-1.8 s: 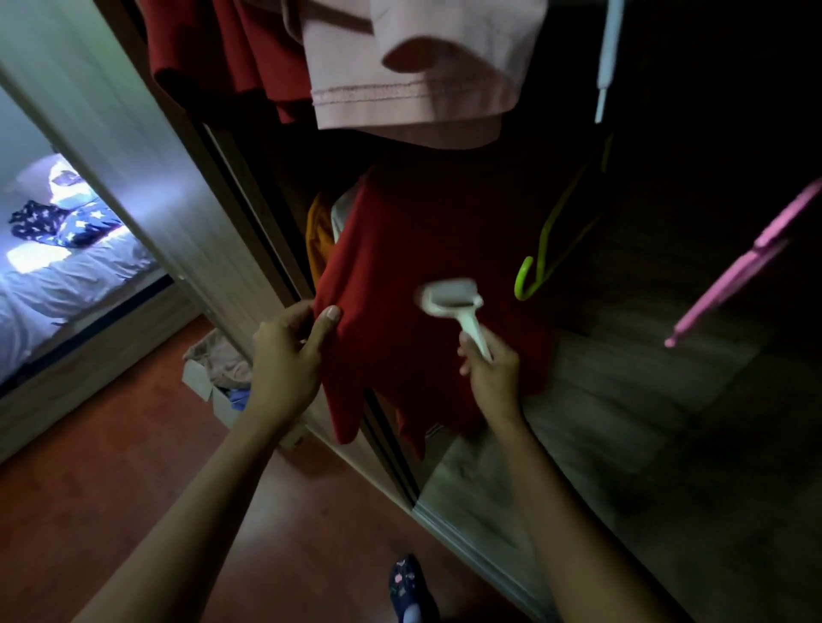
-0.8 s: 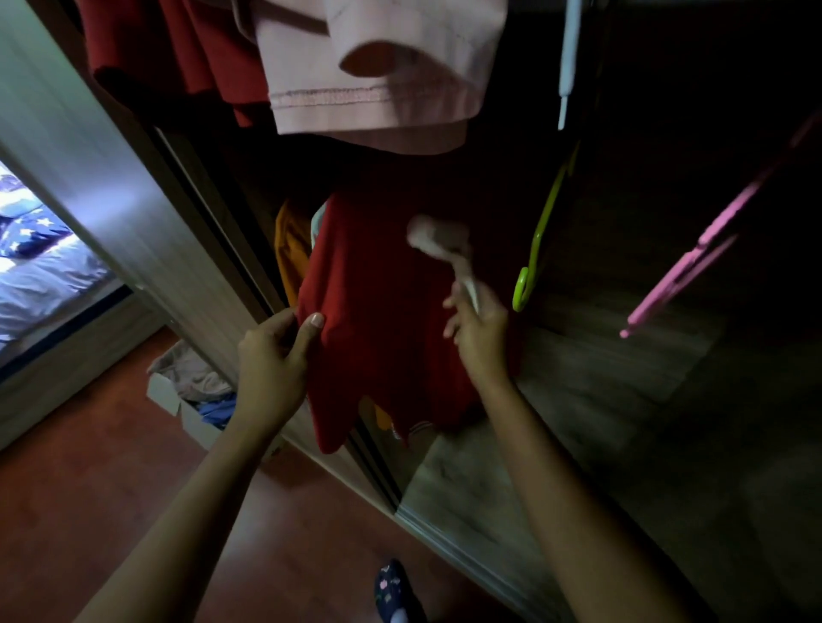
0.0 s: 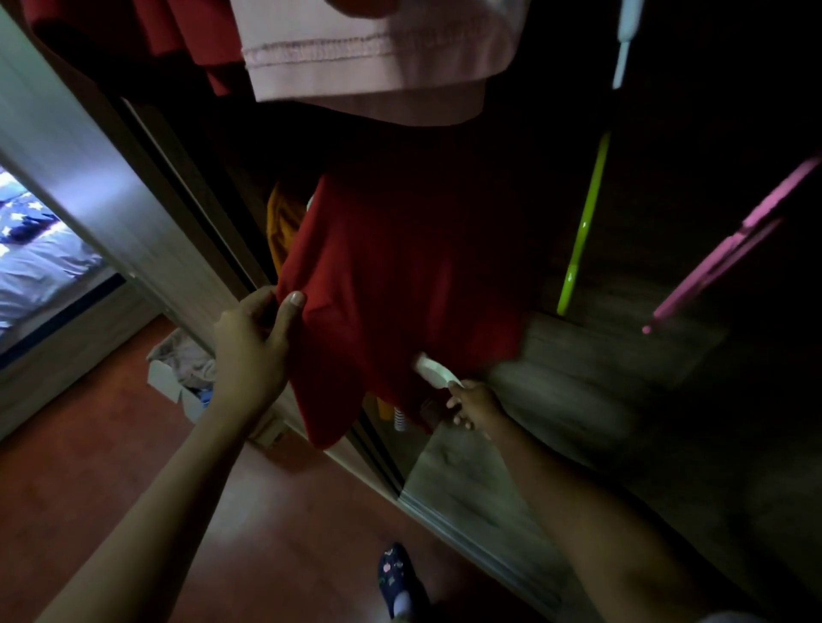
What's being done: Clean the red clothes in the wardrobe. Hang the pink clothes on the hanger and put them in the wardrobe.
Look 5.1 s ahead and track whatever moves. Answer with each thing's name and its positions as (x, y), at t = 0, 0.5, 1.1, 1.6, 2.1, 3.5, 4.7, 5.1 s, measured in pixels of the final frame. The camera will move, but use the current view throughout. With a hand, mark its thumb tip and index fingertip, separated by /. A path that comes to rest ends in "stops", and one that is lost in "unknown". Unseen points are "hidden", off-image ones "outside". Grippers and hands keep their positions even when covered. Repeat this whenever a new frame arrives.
white lint roller: (438, 375) (523, 308) (470, 295) (448, 261) (477, 242) outside hidden hidden
plain dark red shirt: (405, 283) (399, 285) (398, 295) (406, 304) (407, 302) (492, 359) stops
left hand: (295, 292)/(302, 306) (290, 289)/(295, 309) (324, 303)/(337, 321) (340, 325)/(350, 340) (329, 326)/(341, 334) outside outside outside
right hand: (453, 385)/(450, 393) (524, 320)/(512, 325) (482, 309)/(474, 316) (466, 283)/(457, 287) (487, 255)/(477, 263) outside unknown

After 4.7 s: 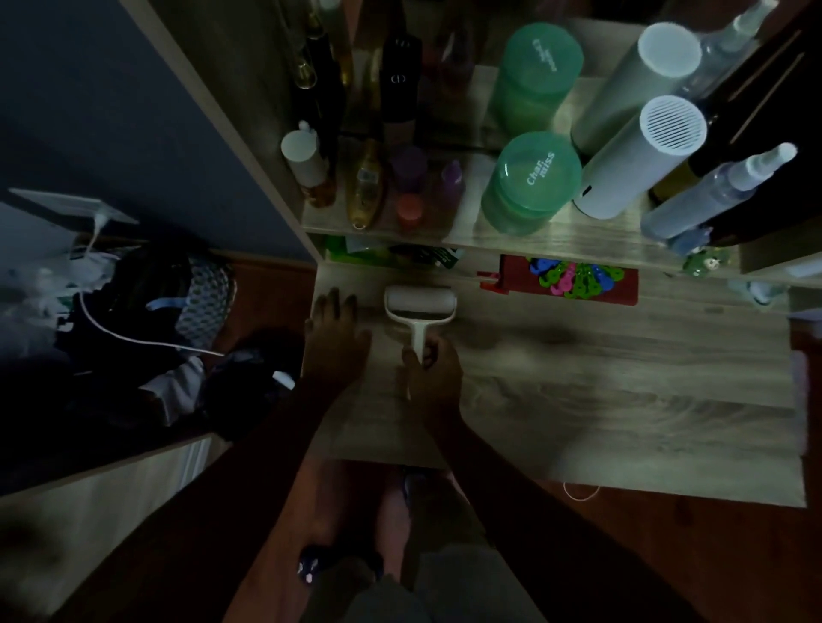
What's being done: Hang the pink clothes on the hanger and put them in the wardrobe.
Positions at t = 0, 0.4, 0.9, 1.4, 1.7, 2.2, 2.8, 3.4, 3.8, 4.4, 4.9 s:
white lint roller: (420, 319) (414, 312) (372, 375) hidden hidden hidden hidden hidden hidden hidden hidden
left hand: (364, 338)/(349, 304) (367, 338)/(352, 300) (155, 408)/(146, 375) unknown
right hand: (405, 349)/(417, 347) (403, 347)/(421, 336) (218, 404)/(237, 361) unknown

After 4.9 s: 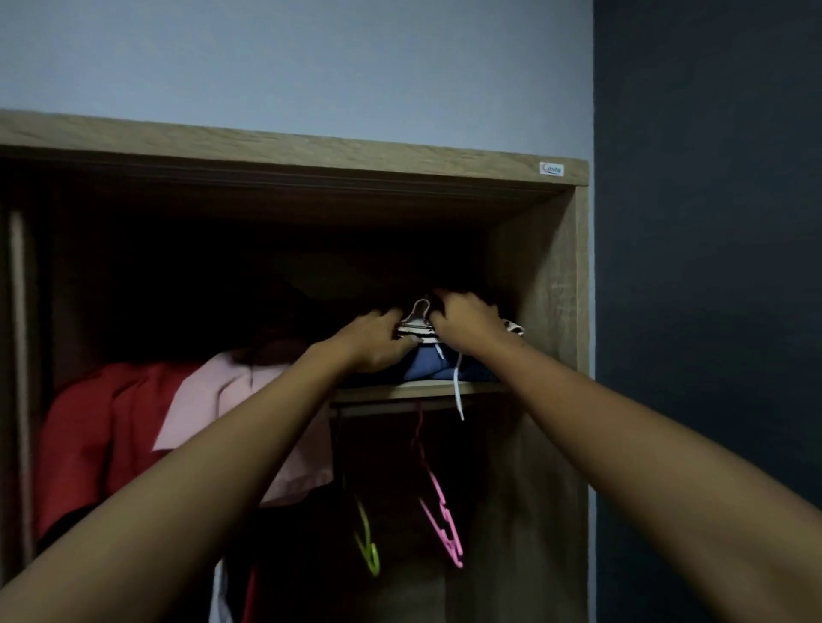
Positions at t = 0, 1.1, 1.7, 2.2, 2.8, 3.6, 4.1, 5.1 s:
pink polo shirt: (238, 411) (271, 459) (281, 470) (231, 524) (182, 511) (169, 539) (168, 566) outside
left hand: (414, 336)/(404, 312) (277, 424)/(296, 405) (170, 338)/(179, 335) (238, 404)/(221, 398) (177, 406)/(182, 390) (149, 424)/(174, 388) (112, 351)/(126, 367) (57, 374)/(96, 386)
right hand: (431, 313)/(433, 306) (285, 321)/(325, 327) (261, 359)/(268, 335) (282, 405)/(273, 392) (294, 353)/(293, 335) (282, 373)/(291, 323) (225, 406)/(210, 388) (284, 386)/(260, 355)

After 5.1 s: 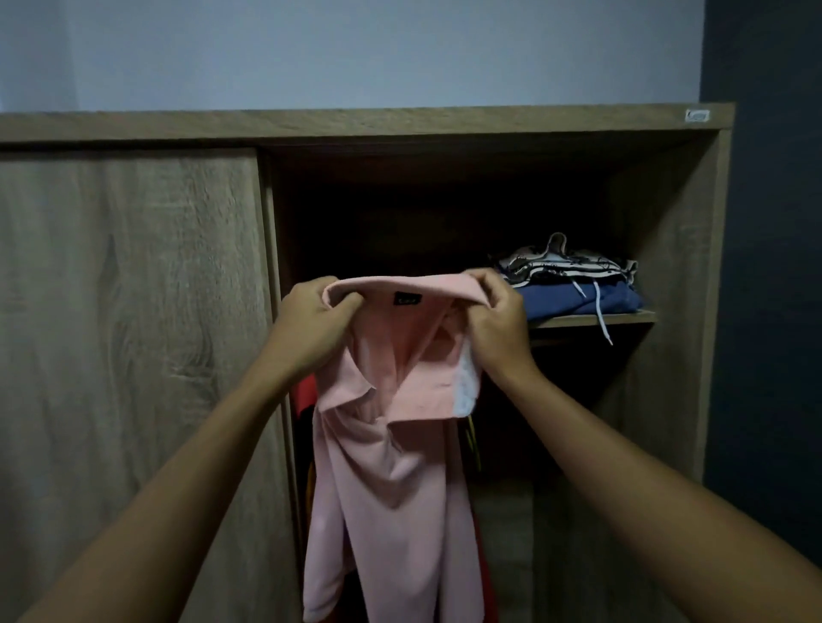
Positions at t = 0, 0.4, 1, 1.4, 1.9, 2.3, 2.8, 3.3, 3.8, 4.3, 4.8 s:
pink polo shirt: (396, 450) (401, 476) (404, 456) (411, 453) (396, 492) (431, 534) (423, 540) (440, 529) (452, 565) (457, 568) (467, 562)
lime green plastic hanger: (473, 443) hidden hidden hidden hidden hidden (492, 426) (484, 432) (498, 416) (563, 473) (569, 487)
left hand: (356, 294)/(361, 306) (362, 334)/(386, 334) (390, 310)/(396, 319) (377, 305)/(388, 313) (404, 314)/(414, 327) (379, 404)/(382, 417) (422, 396)/(426, 423) (428, 393)/(426, 420) (431, 405)/(433, 430) (455, 400)/(458, 428) (453, 385)/(460, 410)
right hand: (471, 310)/(454, 286) (443, 375)/(453, 388) (424, 309)/(457, 312) (416, 299)/(421, 316) (425, 419)/(427, 365) (505, 408)/(497, 419) (485, 412)/(496, 409) (472, 400)/(480, 401) (509, 427)/(514, 436) (582, 515)/(599, 500) (583, 487)/(580, 504)

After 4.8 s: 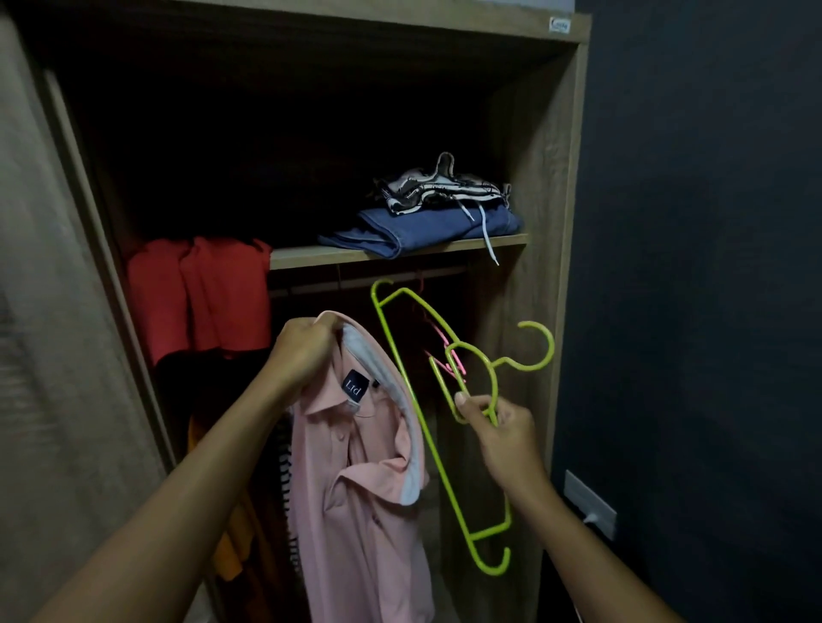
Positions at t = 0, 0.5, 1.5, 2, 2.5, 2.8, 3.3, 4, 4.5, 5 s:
pink polo shirt: (360, 482) (358, 478) (412, 472) (407, 481) (391, 493) (395, 486) (421, 491) (503, 477) (423, 437) (407, 434)
lime green plastic hanger: (450, 398) (486, 270) (419, 352) (417, 367) (401, 366) (407, 354) (401, 354) (409, 376) (376, 318) (363, 299)
left hand: (336, 318)/(347, 342) (376, 309)/(380, 329) (286, 324)/(271, 318) (330, 331)/(314, 325) (364, 370)/(315, 378) (358, 361)/(341, 368) (357, 357)/(340, 367) (333, 354)/(320, 362) (326, 367)/(309, 367) (328, 362)/(310, 362)
right hand: (461, 395)/(459, 411) (506, 315)/(483, 335) (438, 365)/(449, 361) (415, 278)/(417, 285) (389, 279)/(392, 290) (398, 258)/(398, 268) (483, 343)/(504, 359) (457, 361)/(473, 373) (404, 321)/(405, 342) (382, 324)/(381, 336)

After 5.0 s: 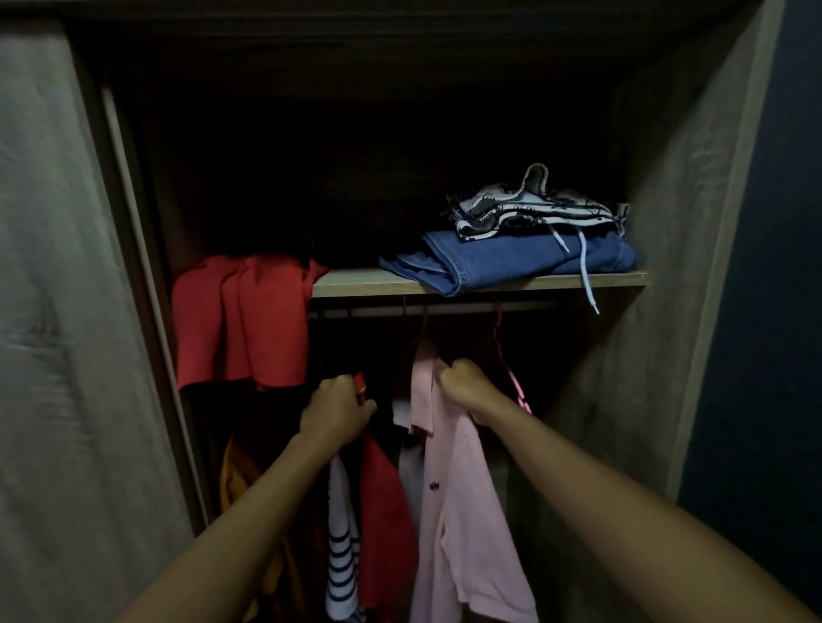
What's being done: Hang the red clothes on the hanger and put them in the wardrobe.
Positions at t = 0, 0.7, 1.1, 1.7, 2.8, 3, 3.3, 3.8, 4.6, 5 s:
plain dark red shirt: (384, 520) (377, 505) (377, 505) (377, 505) (377, 505) (377, 505) (377, 505) hidden hidden hidden
pink polo shirt: (456, 501) (428, 487) (428, 487) (428, 487) (428, 487) (428, 487) (428, 487) (428, 487) (428, 487) hidden
red polo shirt with white trim: (244, 321) (247, 328) (258, 342) (280, 424) (222, 460) (254, 476) (349, 491) (344, 543) (350, 539) (400, 537)
left hand: (372, 401)/(354, 397) (326, 255)/(273, 238) (275, 274)/(271, 255) (284, 384)/(312, 352) (284, 359)/(292, 282) (314, 366)/(314, 276) (269, 363)/(341, 301) (360, 358)/(328, 368) (293, 377)/(315, 374) (367, 369)/(336, 396)
right hand: (440, 364)/(440, 377) (391, 351)/(402, 366) (344, 285)/(352, 301) (271, 272)/(320, 235) (307, 304)/(351, 272) (356, 305)/(355, 280) (371, 325)/(358, 313) (405, 382)/(386, 364) (474, 394)/(461, 393) (470, 411)/(472, 402)

